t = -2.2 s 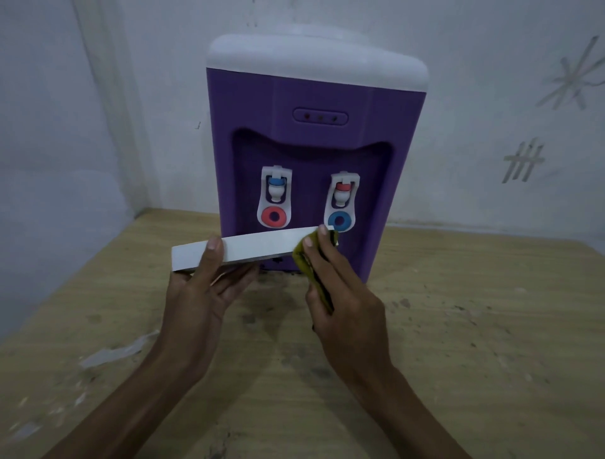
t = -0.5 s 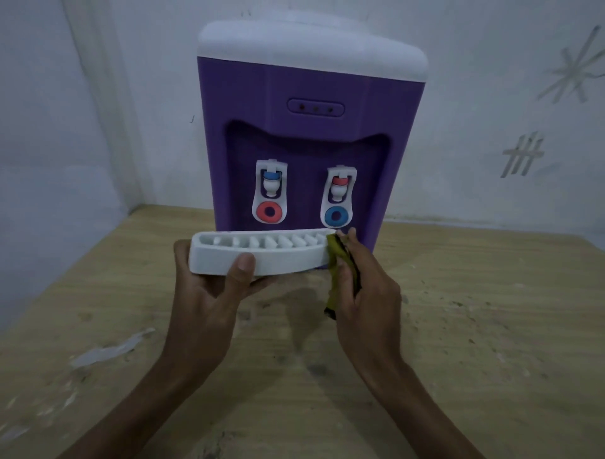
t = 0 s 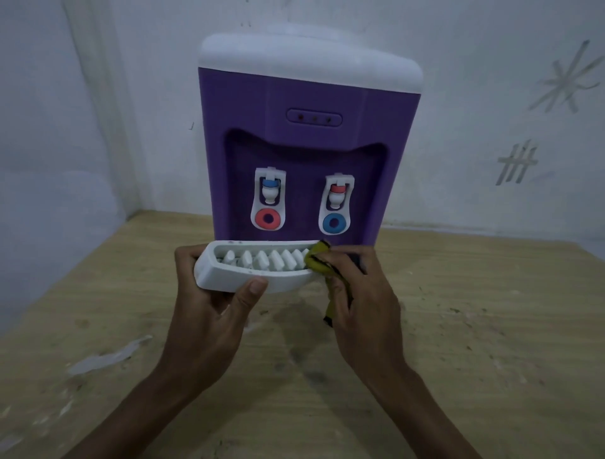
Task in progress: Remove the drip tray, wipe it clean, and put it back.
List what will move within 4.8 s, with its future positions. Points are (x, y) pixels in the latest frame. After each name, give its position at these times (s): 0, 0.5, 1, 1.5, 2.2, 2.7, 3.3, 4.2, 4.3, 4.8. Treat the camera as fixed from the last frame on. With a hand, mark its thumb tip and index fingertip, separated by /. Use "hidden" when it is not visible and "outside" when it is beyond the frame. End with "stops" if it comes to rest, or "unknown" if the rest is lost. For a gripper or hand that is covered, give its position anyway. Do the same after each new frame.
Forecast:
white plastic drip tray: (261, 265) (262, 266) (253, 264) (260, 262) (276, 280) (286, 289) (285, 289) (264, 272) stops
yellow and black cloth: (327, 271) (330, 275) (322, 266) (336, 260) (346, 272) (343, 275) (332, 278) (318, 282) (322, 283) (324, 283)
left hand: (259, 278)/(227, 247) (257, 277)/(226, 248) (233, 257)/(216, 249) (234, 260)/(219, 249) (286, 293)/(245, 266) (312, 317)/(267, 274) (305, 313)/(276, 277) (286, 288)/(236, 259) (279, 297)/(242, 262) (277, 291)/(241, 255)
right hand: (333, 275)/(321, 252) (335, 276)/(325, 258) (330, 279)/(325, 243) (344, 271)/(343, 238) (347, 266)/(335, 247) (342, 270)/(328, 250) (330, 275)/(317, 250) (323, 287)/(307, 258) (324, 286)/(307, 260) (328, 284)/(307, 264)

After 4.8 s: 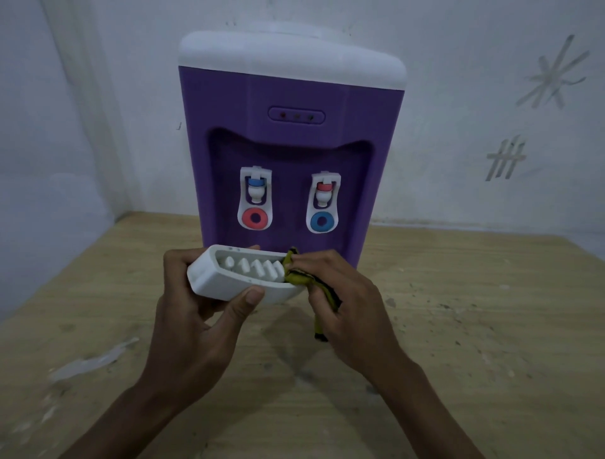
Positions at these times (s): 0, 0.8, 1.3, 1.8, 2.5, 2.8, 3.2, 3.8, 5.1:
white plastic drip tray: (246, 274) (247, 272) (255, 277) (257, 280) (251, 272) (249, 281) (259, 285) (249, 275) (248, 275)
yellow and black cloth: (310, 282) (313, 289) (340, 276) (336, 285) (345, 279) (325, 283) (328, 287) (337, 283) (300, 297)
left hand: (258, 291)/(221, 255) (263, 295)/(226, 252) (265, 298)/(227, 248) (263, 297)/(230, 249) (249, 291)/(213, 244) (259, 300)/(223, 249) (269, 301)/(241, 252) (252, 287)/(221, 256) (259, 290)/(227, 246)
right hand: (315, 283)/(293, 263) (309, 283)/(288, 262) (342, 259)/(330, 238) (336, 265)/(319, 253) (350, 262)/(337, 250) (319, 279)/(306, 257) (320, 283)/(310, 279) (333, 273)/(321, 265) (293, 297)/(280, 281)

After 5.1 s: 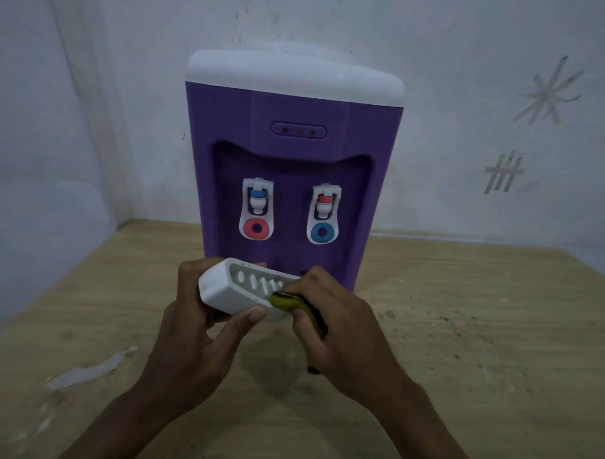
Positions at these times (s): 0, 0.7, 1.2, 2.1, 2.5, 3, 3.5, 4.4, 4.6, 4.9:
white plastic drip tray: (250, 287) (235, 273) (237, 280) (241, 298) (255, 297) (259, 300) (254, 292) (244, 270) (244, 278) (248, 282)
yellow and black cloth: (300, 309) (298, 298) (299, 300) (266, 297) (303, 288) (318, 286) (326, 291) (338, 292) (328, 294) (330, 292)
left hand: (261, 301)/(229, 257) (247, 293)/(210, 248) (259, 305)/(217, 251) (265, 318)/(251, 270) (278, 331)/(251, 267) (278, 325)/(248, 270) (268, 315)/(238, 258) (215, 275)/(199, 256) (229, 281)/(210, 262) (221, 285)/(234, 271)
right hand: (293, 308)/(280, 292) (286, 296)/(277, 282) (294, 293)/(283, 279) (260, 290)/(251, 271) (292, 281)/(286, 262) (310, 282)/(305, 265) (315, 287)/(311, 272) (346, 266)/(346, 256) (325, 277)/(333, 261) (327, 275)/(329, 260)

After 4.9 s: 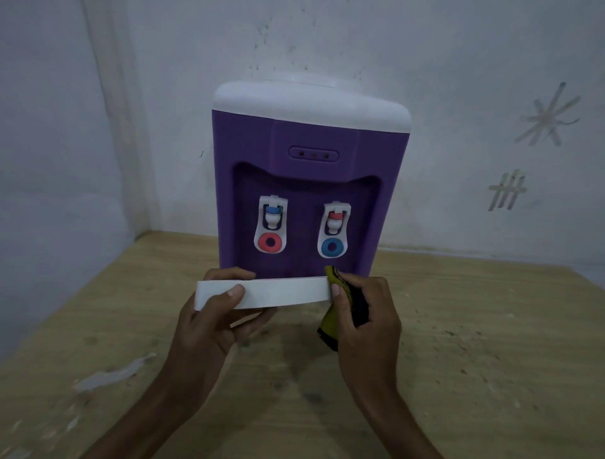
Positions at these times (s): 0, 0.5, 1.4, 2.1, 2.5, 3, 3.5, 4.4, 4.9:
white plastic drip tray: (265, 293) (271, 303) (255, 304) (254, 307) (257, 308) (253, 314) (255, 301) (244, 319) (258, 319)
yellow and black cloth: (340, 305) (325, 315) (282, 335) (284, 340) (287, 338) (279, 340) (279, 324) (283, 337) (295, 340)
left hand: (241, 295)/(251, 283) (281, 322)/(270, 294) (255, 308)/(260, 291) (266, 309)/(261, 289) (264, 313)/(255, 288) (259, 314)/(263, 294) (250, 325)/(256, 293) (258, 334)/(260, 307) (267, 332)/(260, 306)
right hand: (338, 288)/(339, 274) (319, 293)/(316, 280) (273, 324)/(273, 301) (275, 326)/(278, 305) (280, 326)/(281, 305) (262, 336)/(267, 303) (266, 336)/(264, 315) (270, 339)/(270, 317) (269, 330)/(284, 306)

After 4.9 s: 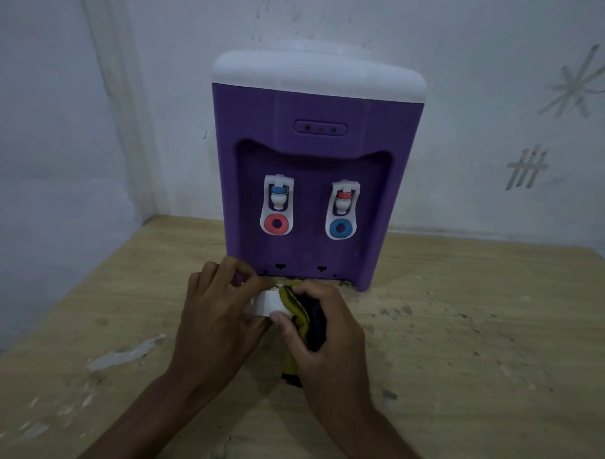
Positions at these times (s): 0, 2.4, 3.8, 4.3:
white plastic drip tray: (266, 301) (284, 283) (291, 275) (291, 283)
yellow and black cloth: (302, 322) (347, 278) (330, 298) (358, 284)
left hand: (275, 314)/(267, 288) (267, 295)/(265, 276) (268, 294)/(267, 273) (271, 301)/(270, 278)
right hand: (276, 312)/(292, 288) (343, 272)/(340, 252) (320, 287)/(315, 265) (357, 267)/(356, 253)

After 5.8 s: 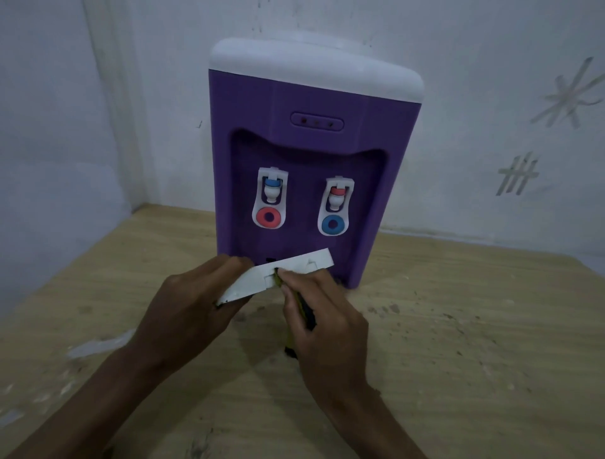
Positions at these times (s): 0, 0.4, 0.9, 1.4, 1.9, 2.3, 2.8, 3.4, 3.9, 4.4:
white plastic drip tray: (274, 274) (278, 276) (272, 271) (272, 275) (276, 274) (260, 277) (262, 279) (256, 281) (260, 280) (250, 286)
yellow and black cloth: (299, 309) (307, 303) (303, 305) (288, 304) (289, 304) (310, 291) (296, 307) (293, 309) (304, 296) (288, 313)
left hand: (254, 293)/(254, 268) (259, 295)/(259, 269) (256, 286)/(254, 264) (260, 288)/(254, 274) (260, 288)/(257, 271) (274, 291)/(254, 259) (267, 284)/(261, 253) (258, 288)/(258, 255) (264, 293)/(262, 259) (264, 287)/(269, 264)
right hand: (291, 288)/(287, 268) (301, 287)/(297, 267) (294, 290)/(291, 269) (290, 289)/(284, 273) (289, 287)/(285, 272) (313, 268)/(312, 252) (290, 282)/(286, 267) (289, 285)/(289, 271) (302, 270)/(301, 257) (266, 283)/(268, 268)

